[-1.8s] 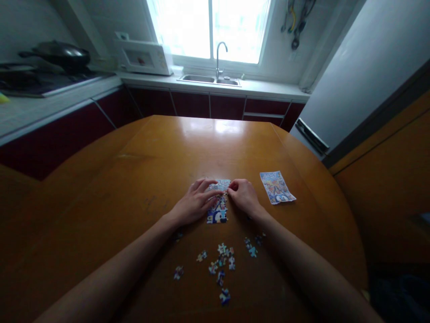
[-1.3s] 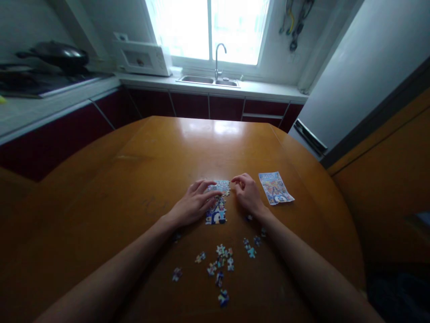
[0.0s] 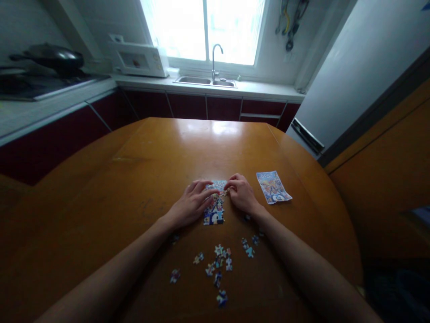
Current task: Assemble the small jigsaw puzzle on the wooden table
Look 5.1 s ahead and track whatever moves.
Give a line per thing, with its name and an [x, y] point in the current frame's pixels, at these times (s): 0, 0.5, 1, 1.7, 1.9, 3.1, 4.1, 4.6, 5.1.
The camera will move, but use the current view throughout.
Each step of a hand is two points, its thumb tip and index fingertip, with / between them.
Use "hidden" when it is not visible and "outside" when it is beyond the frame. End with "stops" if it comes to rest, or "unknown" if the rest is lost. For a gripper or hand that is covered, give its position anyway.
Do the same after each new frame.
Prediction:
right hand: [232, 187]/[225, 190] [237, 183]/[231, 184] [236, 183]/[232, 184] [236, 183]/[230, 185] [233, 187]/[225, 192] [230, 188]/[223, 194] [228, 192]/[221, 196] [235, 182]/[229, 186] [241, 180]/[235, 179]

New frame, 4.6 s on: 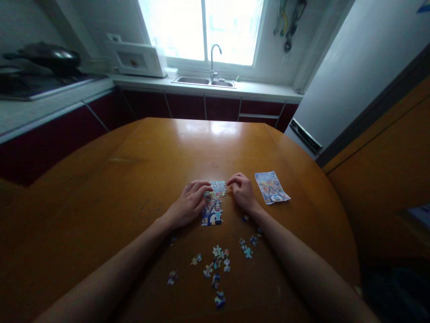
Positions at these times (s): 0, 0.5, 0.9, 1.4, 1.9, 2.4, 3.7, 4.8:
left hand: [206, 197]/[214, 191] [207, 198]/[214, 195] [206, 198]/[214, 194] [206, 198]/[214, 194] [207, 198]/[216, 194] [207, 198]/[215, 194] [209, 195]/[215, 192] [204, 191]/[209, 181]
right hand: [233, 183]/[227, 186] [239, 180]/[233, 179] [240, 180]/[235, 179] [240, 180]/[236, 179] [240, 180]/[235, 179] [240, 180]/[235, 179] [240, 180]/[236, 179] [205, 249]/[204, 254]

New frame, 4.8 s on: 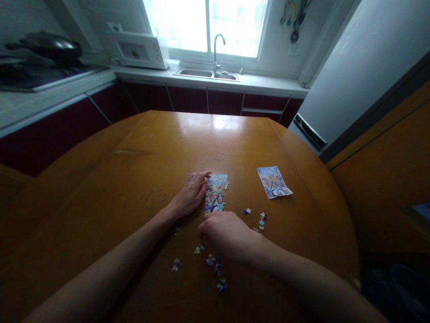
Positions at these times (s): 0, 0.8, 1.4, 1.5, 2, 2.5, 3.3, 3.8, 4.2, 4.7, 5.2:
orange and blue jigsaw piece: [199, 249] [216, 196] [224, 189] stops
left hand: [207, 184]/[212, 174] [210, 189]/[216, 185] [213, 195]/[220, 192] stops
right hand: [208, 239]/[207, 243] [217, 199]/[214, 201] [227, 188]/[224, 187] [227, 188]/[224, 188] [227, 188]/[226, 189] [227, 189]/[224, 192] [235, 183]/[228, 187] [229, 188]/[223, 194] [228, 188]/[222, 193] [233, 186]/[227, 192] [238, 182]/[230, 185]

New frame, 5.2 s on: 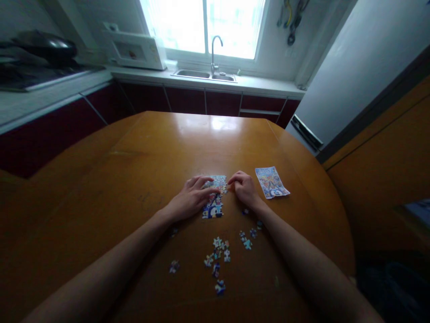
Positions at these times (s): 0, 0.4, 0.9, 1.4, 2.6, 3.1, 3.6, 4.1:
left hand: [211, 196]/[220, 193] [212, 197]/[221, 192] [212, 197]/[221, 193] [206, 187]/[215, 178] [205, 188]/[214, 180] stops
right hand: [236, 183]/[228, 186] [238, 181]/[230, 183] [237, 181]/[229, 183] [239, 180]/[231, 182] [240, 180]/[233, 179] [210, 238]/[212, 238] [204, 263]/[204, 262] [210, 237]/[206, 247]

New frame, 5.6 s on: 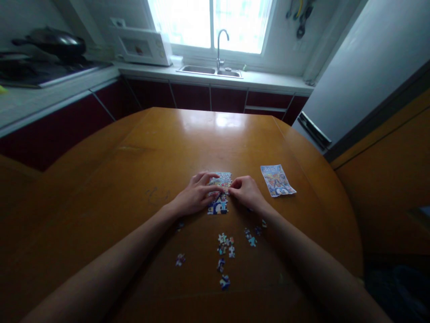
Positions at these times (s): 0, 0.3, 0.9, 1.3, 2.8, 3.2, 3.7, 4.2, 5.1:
right hand: [229, 189]/[228, 191] [229, 190]/[230, 191] [240, 181]/[235, 182] stops

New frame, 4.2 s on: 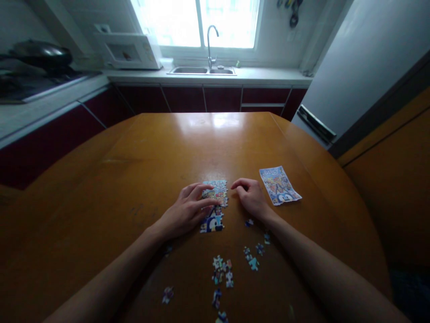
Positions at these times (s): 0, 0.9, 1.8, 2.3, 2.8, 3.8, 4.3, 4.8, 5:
left hand: [210, 209]/[220, 205] [210, 209]/[222, 205] [210, 212]/[223, 205] [209, 203]/[214, 200] [210, 203]/[219, 196] stops
right hand: [238, 188]/[231, 190] [238, 188]/[231, 191] [237, 188]/[230, 190] [237, 188]/[230, 189] [242, 184]/[235, 183] [247, 181]/[242, 178] [224, 203]/[218, 203] outside outside

